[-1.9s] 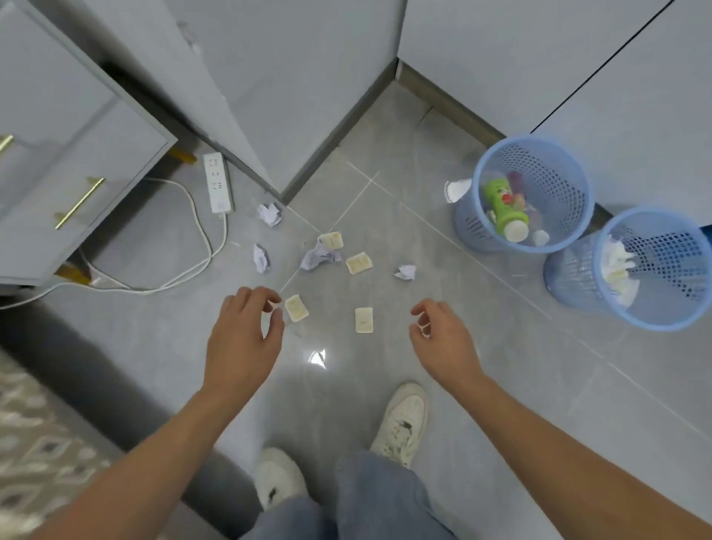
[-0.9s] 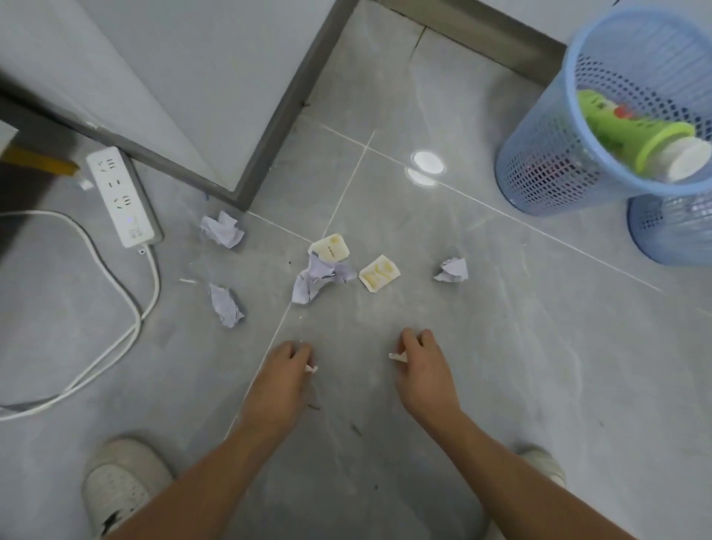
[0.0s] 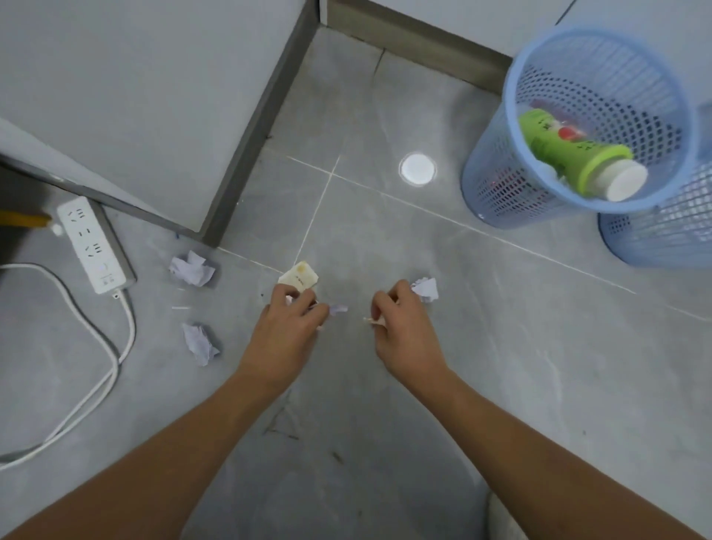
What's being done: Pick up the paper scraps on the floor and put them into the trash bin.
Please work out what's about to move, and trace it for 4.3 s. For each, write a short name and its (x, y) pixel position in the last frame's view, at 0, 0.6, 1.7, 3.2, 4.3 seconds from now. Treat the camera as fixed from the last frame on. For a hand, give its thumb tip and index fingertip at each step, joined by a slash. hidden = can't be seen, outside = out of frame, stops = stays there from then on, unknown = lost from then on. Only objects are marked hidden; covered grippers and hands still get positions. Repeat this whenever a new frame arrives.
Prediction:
small cream paper packet: (578, 320) outside hidden hidden hidden
small cream paper packet: (375, 322) outside hidden hidden hidden
large crumpled paper scrap: (332, 311) outside hidden hidden hidden
crumpled paper scrap: (192, 269) (192, 269) (192, 269) (202, 270) outside
oblong crumpled paper scrap: (200, 343) (200, 343) (200, 343) (194, 341) outside
left hand: (309, 330)/(322, 314) outside (385, 304)/(381, 288) (206, 339)/(165, 312) outside
right hand: (387, 328)/(379, 319) outside (455, 344)/(455, 304) (178, 301)/(158, 262) outside

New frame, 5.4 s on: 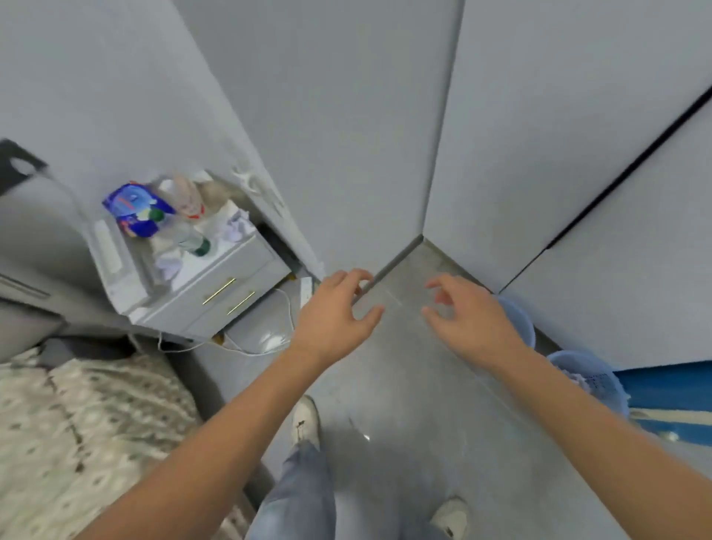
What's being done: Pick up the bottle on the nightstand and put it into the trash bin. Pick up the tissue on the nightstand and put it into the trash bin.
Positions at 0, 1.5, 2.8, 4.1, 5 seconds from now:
clear bottle with green cap: (184, 234) (184, 234) (100, 185) (495, 317) (482, 321)
clear bottle with white cap: (184, 196) (184, 196) (141, 175) (524, 334) (512, 353)
left hand: (383, 304)/(373, 277) (9, 197)/(9, 184) (52, 155)/(48, 145) (504, 316)/(500, 304) (442, 301)/(441, 292)
right hand: (425, 310)/(425, 289) (104, 167)/(100, 151) (105, 160)/(118, 148) (534, 332)/(547, 330) (445, 300)/(447, 297)

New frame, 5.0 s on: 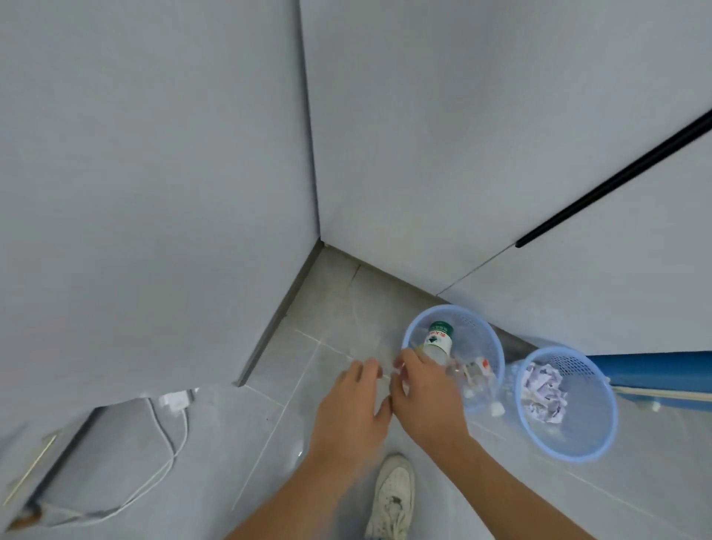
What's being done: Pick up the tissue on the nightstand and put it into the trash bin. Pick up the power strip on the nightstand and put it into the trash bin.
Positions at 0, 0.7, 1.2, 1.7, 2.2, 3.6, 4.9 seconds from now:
white tissue: hidden outside outside outside outside (477, 434) (551, 381)
crumpled lavender tissue: outside outside outside outside outside (548, 489) (558, 413)
left hand: (394, 393)/(385, 372) outside outside outside outside (493, 521)/(516, 509) outside
right hand: (394, 378)/(395, 370) outside outside outside outside (560, 537)/(571, 502) outside

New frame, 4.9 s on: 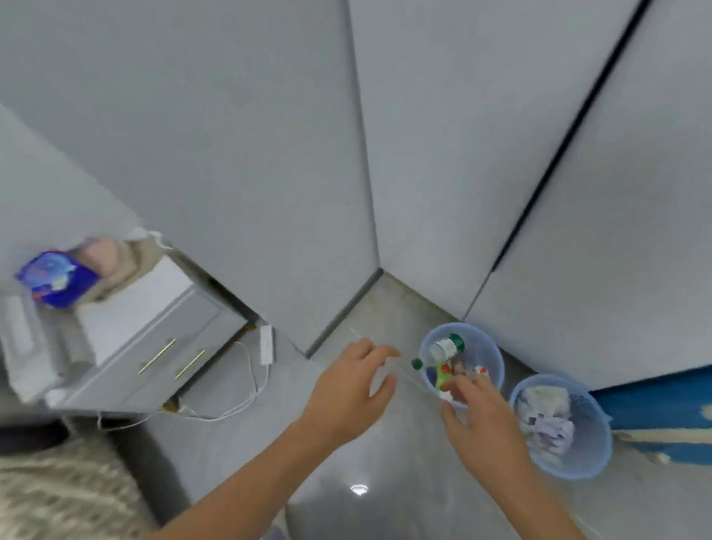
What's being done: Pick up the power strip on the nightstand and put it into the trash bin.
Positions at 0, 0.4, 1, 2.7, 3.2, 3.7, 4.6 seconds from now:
boxed white power strip: (24, 347) (24, 347) (24, 347) outside (136, 410) (396, 416) (536, 407)
boxed white power strip: hidden hidden hidden (49, 373) (225, 426) (515, 504) (582, 454)
left hand: (395, 371)/(400, 351) outside outside outside (110, 468)/(92, 440) (401, 504)/(373, 435) (547, 429)/(531, 394)
right hand: (443, 406)/(439, 395) (40, 382)/(30, 376) outside (42, 420)/(55, 366) (205, 525)/(239, 447) outside/(525, 526) (564, 455)/(590, 460)

